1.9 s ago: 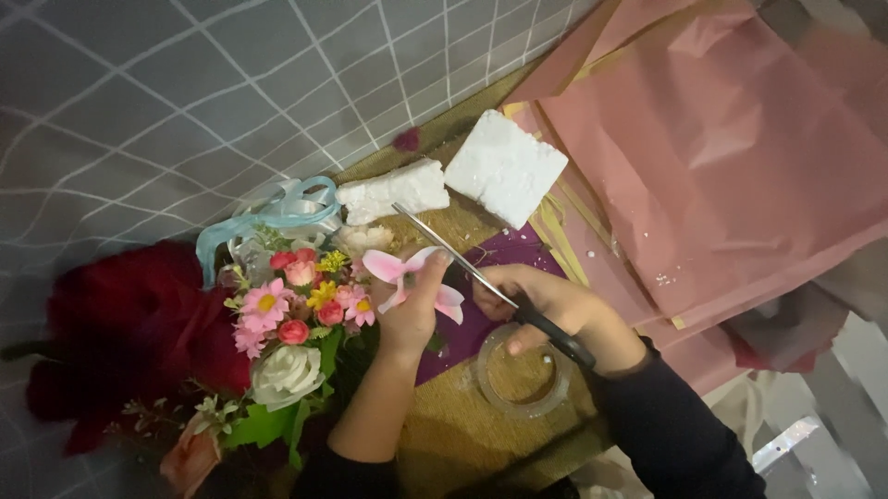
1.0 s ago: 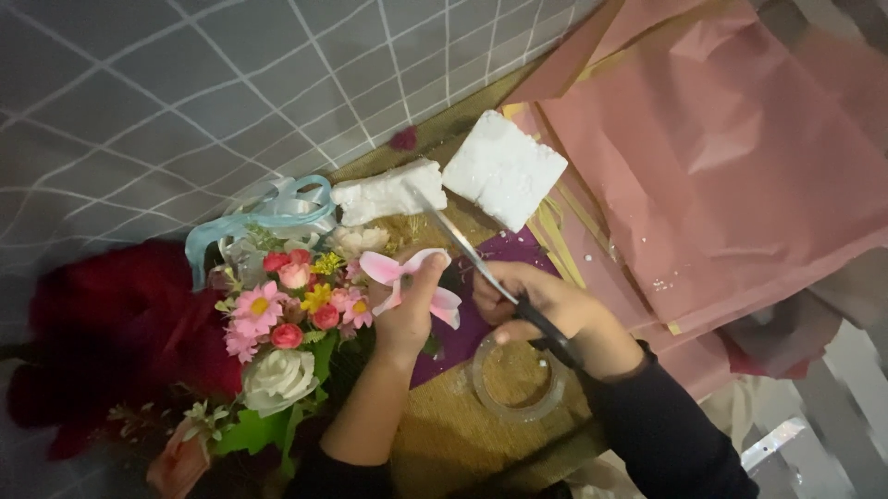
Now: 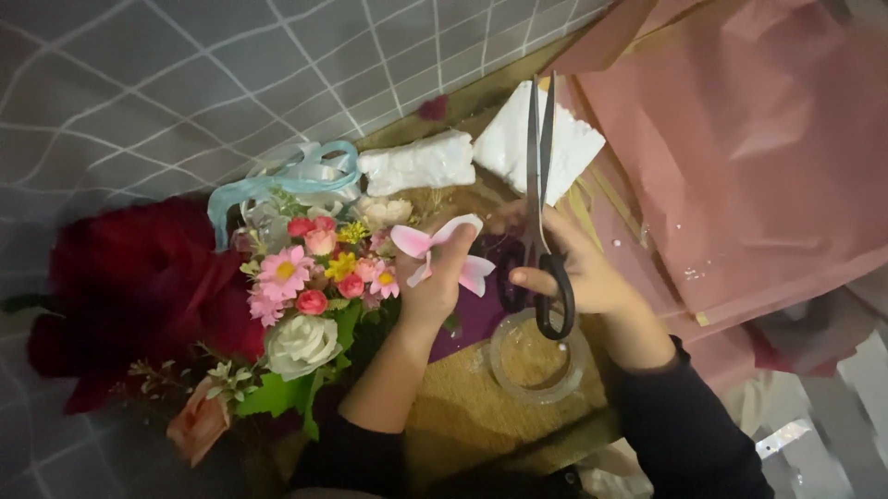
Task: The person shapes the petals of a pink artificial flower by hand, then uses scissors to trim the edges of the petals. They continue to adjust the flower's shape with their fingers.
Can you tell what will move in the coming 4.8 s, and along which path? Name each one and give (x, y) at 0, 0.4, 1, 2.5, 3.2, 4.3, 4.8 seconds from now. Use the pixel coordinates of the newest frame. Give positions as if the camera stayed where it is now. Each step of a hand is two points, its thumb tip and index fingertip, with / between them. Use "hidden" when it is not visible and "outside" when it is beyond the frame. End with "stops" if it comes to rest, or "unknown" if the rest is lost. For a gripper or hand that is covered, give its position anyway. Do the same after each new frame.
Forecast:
black-handled scissors: (537, 229) (529, 242) (521, 266) stops
right hand: (503, 275)/(497, 213) (516, 298)/(505, 256) (503, 317)/(515, 285) (507, 309)/(520, 285) (515, 315)/(522, 285) (501, 303)/(514, 289) (506, 313)/(505, 283)

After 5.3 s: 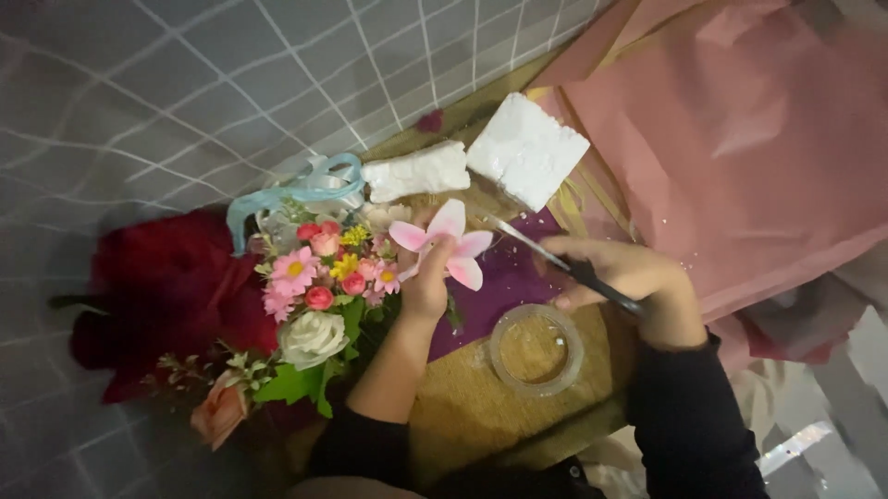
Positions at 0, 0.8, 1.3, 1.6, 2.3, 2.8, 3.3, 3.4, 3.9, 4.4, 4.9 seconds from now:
pink artificial lily flower: (440, 244) (448, 219) (443, 218) (467, 211) (484, 240) stops
black-handled scissors: (556, 259) (517, 282) (517, 270) stops
left hand: (456, 222)/(433, 205) (455, 229)/(450, 207) (436, 223)/(437, 208) (465, 222)/(457, 205) (495, 243)/(481, 218) (498, 242)/(485, 228) (491, 247)/(486, 241) (492, 241)/(488, 240) (487, 236)/(485, 233) (491, 239)/(490, 251) (492, 238)/(493, 250)
right hand: (551, 304)/(521, 266) (524, 284)/(491, 232) (454, 212)/(456, 191) (477, 184)/(499, 150) (479, 226)/(484, 186) (489, 209)/(496, 180) (486, 205)/(495, 180) (484, 207)/(492, 183) (475, 202)/(482, 185) (476, 207)/(479, 192) (483, 205)/(486, 184)

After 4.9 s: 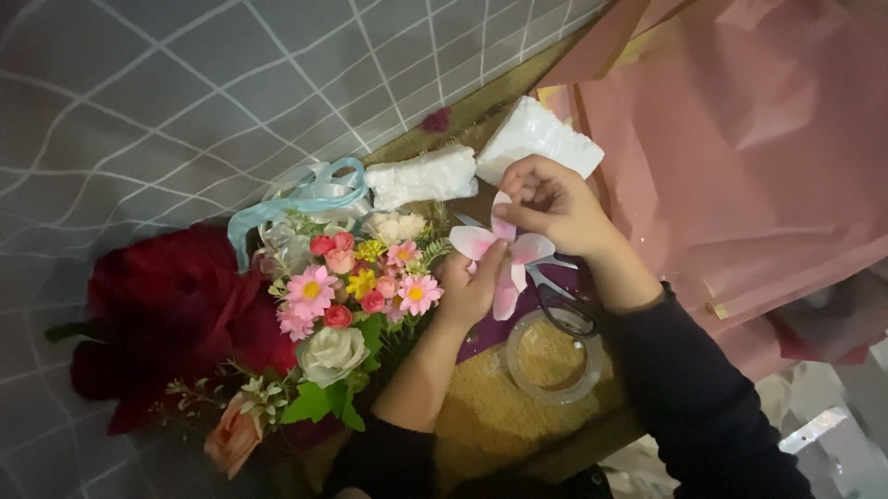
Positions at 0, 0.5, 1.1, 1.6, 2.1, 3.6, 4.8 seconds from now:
left hand: (508, 241)/(508, 254) (512, 250)/(508, 251) (508, 247)/(509, 245) (514, 251)/(502, 235) (511, 257)/(510, 245) (501, 242)/(505, 234) (507, 239)/(484, 205)
right hand: (498, 209)/(501, 187) (498, 210)/(502, 186) (496, 212)/(501, 190) (516, 197)/(524, 171) (509, 200)/(515, 175) (492, 226)/(488, 221) (496, 208)/(493, 199)

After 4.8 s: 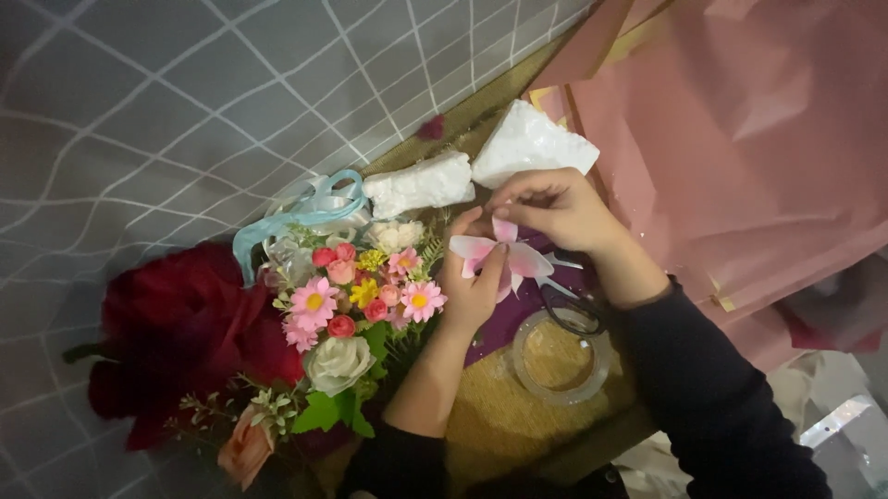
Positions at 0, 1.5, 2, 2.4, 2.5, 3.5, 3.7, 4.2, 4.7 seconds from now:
pink artificial lily flower: (502, 254) (515, 256) (518, 263) (518, 264) (518, 263) (508, 257) stops
left hand: (507, 243)/(481, 211) (505, 244)/(507, 245) (507, 247)/(511, 248) (507, 248)/(509, 256) (504, 246)/(506, 258) (507, 252)/(505, 252) (511, 255)/(510, 251) (517, 261)/(516, 268) (517, 259)/(512, 270)
right hand: (492, 213)/(488, 205) (505, 226)/(492, 198) (503, 225)/(495, 205) (511, 203)/(499, 197) (514, 203)/(501, 194) (501, 222)/(497, 194) stops

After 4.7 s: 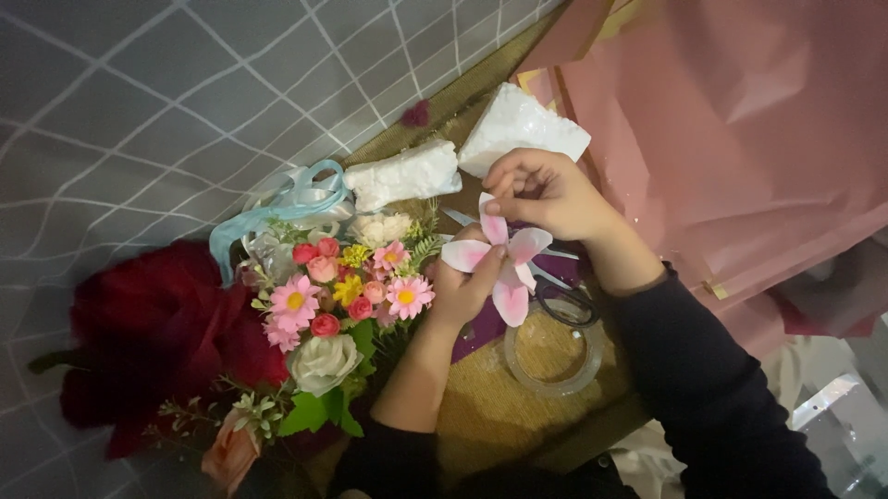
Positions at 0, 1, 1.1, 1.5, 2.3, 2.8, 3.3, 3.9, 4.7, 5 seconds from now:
pink artificial lily flower: (499, 254) (498, 256) (498, 256) (499, 256) (502, 252) (504, 250) (507, 257) (484, 276) (476, 343) (470, 336)
left hand: (507, 248)/(502, 260) (511, 251)/(505, 258) (509, 254)/(503, 260) (511, 251)/(505, 260) (511, 249)/(500, 260) (515, 249)/(507, 257) (514, 259)/(503, 269) (487, 277)/(479, 261) (472, 351)/(476, 355) (459, 337)/(471, 331)
right hand: (489, 211)/(486, 183) (489, 211)/(486, 184) (489, 211)/(486, 182) (489, 210)/(484, 183) (490, 207)/(486, 182) (493, 207)/(488, 180) (486, 218)/(481, 192) (462, 250)/(460, 238) (473, 252)/(470, 234) (497, 226)/(494, 214)

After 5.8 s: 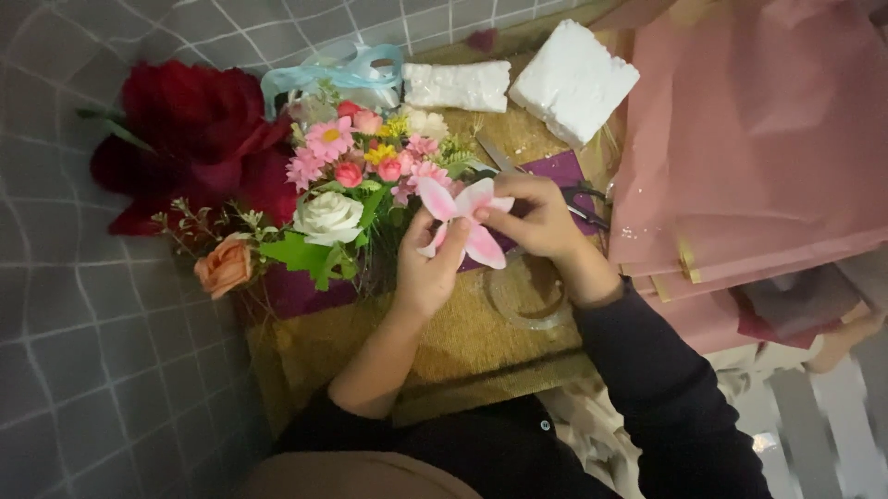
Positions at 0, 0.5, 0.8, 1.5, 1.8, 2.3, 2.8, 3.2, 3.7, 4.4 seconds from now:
pink artificial lily flower: (461, 220) (487, 228) (495, 237) (492, 243) stops
left hand: (470, 224)/(460, 198) (498, 259)/(486, 229) (482, 233)/(490, 228) (486, 227)/(484, 226) (492, 239)/(485, 233) (489, 234)/(488, 227) (481, 229)/(485, 229) (487, 232)/(486, 227) (486, 236)/(488, 232) (478, 228)/(481, 229)
right hand: (470, 214)/(480, 212) (496, 190)/(502, 201) (494, 211)/(502, 213) (482, 229)/(485, 214) (479, 226)/(478, 217) (483, 204)/(479, 212) (475, 227)/(476, 214) (483, 205)/(482, 209) (483, 205)/(480, 210) (482, 231)/(489, 228)

